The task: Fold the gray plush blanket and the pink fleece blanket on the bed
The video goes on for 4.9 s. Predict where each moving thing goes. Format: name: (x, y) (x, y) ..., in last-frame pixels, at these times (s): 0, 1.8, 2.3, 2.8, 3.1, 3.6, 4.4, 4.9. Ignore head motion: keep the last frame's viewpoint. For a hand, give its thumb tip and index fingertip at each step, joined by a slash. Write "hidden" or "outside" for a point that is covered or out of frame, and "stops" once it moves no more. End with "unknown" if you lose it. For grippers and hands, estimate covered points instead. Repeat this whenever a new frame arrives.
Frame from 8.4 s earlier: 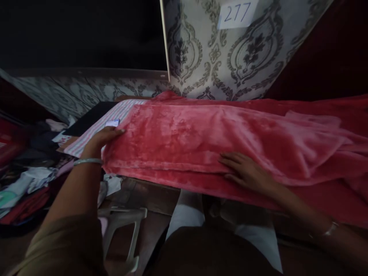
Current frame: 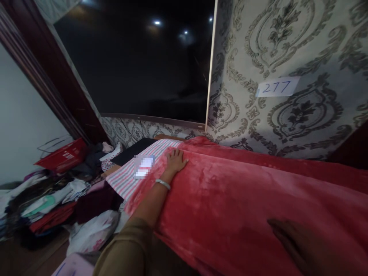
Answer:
pink fleece blanket: (247, 211) (247, 211) (289, 210) (290, 205) (321, 217) outside outside outside
left hand: (185, 157)/(181, 151) (289, 191)/(278, 181) (293, 189)/(293, 179) (287, 185)/(281, 174) (286, 185)/(280, 171) (294, 182)/(281, 167) (311, 180)/(288, 156) (308, 180)/(284, 157)

